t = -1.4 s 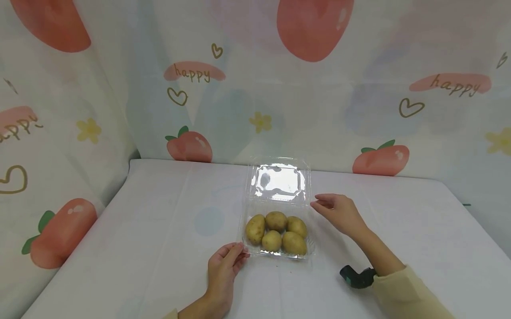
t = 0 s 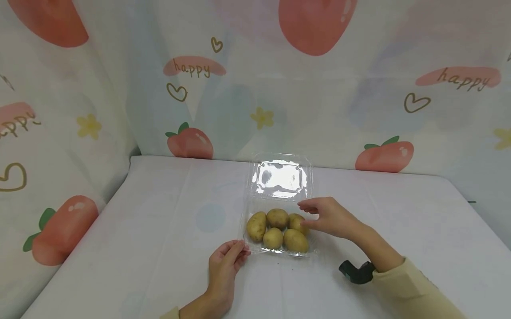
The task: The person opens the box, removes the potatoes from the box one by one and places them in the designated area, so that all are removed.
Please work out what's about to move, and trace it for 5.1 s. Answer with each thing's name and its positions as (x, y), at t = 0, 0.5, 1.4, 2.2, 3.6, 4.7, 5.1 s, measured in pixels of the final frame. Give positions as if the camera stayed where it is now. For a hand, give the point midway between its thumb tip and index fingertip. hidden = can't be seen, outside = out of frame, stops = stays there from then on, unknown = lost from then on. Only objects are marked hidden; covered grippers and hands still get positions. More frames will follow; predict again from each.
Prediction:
oval yellow potato: (298, 223) (298, 223) (298, 224) (296, 225) (297, 224) (300, 214) (305, 209)
right hand: (308, 216) (305, 221) (306, 226) (308, 228) (305, 226) (307, 214) (313, 210)

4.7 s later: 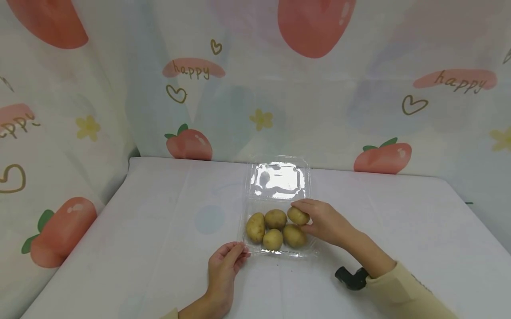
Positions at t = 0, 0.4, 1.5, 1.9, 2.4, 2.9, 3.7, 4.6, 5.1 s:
oval yellow potato: (299, 215) (304, 211) (325, 207) (328, 210) (327, 211) (326, 212) (325, 214) (325, 219) (324, 220)
right hand: (306, 216) (311, 211) (332, 207) (333, 211) (333, 211) (332, 212) (330, 215) (332, 221) (332, 223)

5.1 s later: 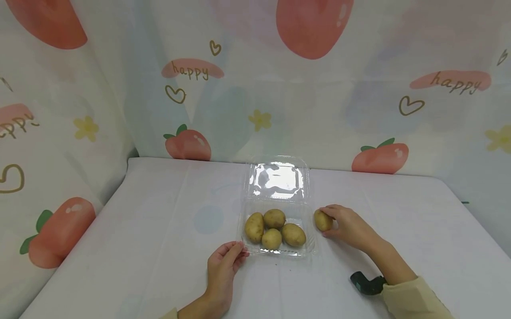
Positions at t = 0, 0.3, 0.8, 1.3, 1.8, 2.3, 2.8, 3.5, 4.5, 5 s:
large oval yellow potato: (293, 235) (293, 235) (293, 235) (293, 235) (293, 235) (293, 235) (293, 235) (290, 233) (289, 232) (292, 224)
right hand: (330, 222) (330, 223) (330, 217) (320, 214) (307, 218) (301, 225) (300, 228) (300, 241) (301, 241) (301, 231)

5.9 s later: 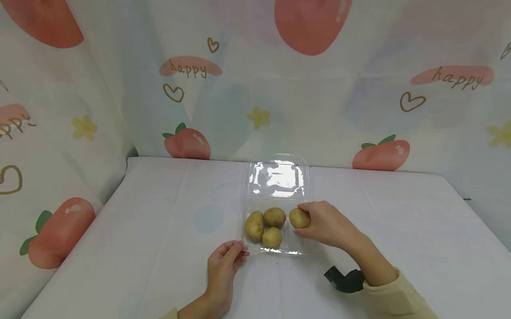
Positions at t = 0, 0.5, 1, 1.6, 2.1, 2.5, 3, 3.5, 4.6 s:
large oval yellow potato: (300, 218) (308, 214) (316, 211) (329, 209) (337, 209) (343, 210) (345, 211) (345, 212) (343, 215)
right hand: (305, 224) (313, 220) (319, 214) (330, 214) (339, 212) (345, 215) (347, 217) stops

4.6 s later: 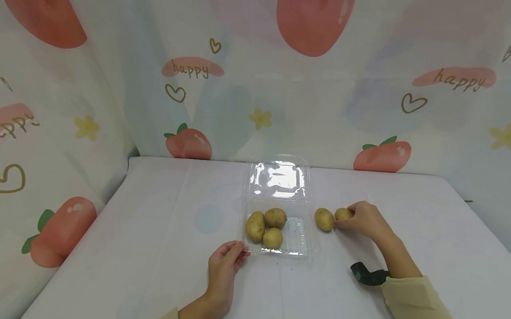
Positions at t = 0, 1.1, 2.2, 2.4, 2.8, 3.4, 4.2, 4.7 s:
right hand: (350, 219) (351, 214) (301, 226) (297, 226) (291, 234) (288, 238) (288, 242) (282, 243)

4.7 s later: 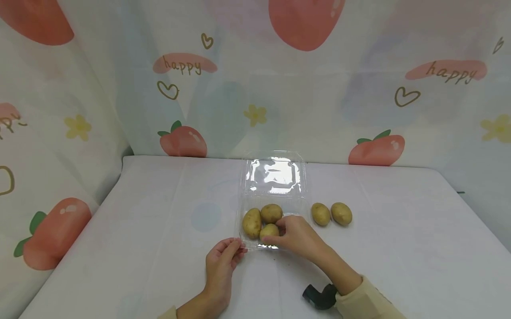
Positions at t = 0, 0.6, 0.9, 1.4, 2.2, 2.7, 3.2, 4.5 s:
small round yellow potato: (269, 233) (269, 233) (269, 233) (274, 232) (282, 225) (289, 219) (305, 209) (339, 204)
right hand: (278, 239) (279, 239) (279, 238) (284, 238) (287, 228) (295, 220) (312, 210) (345, 205)

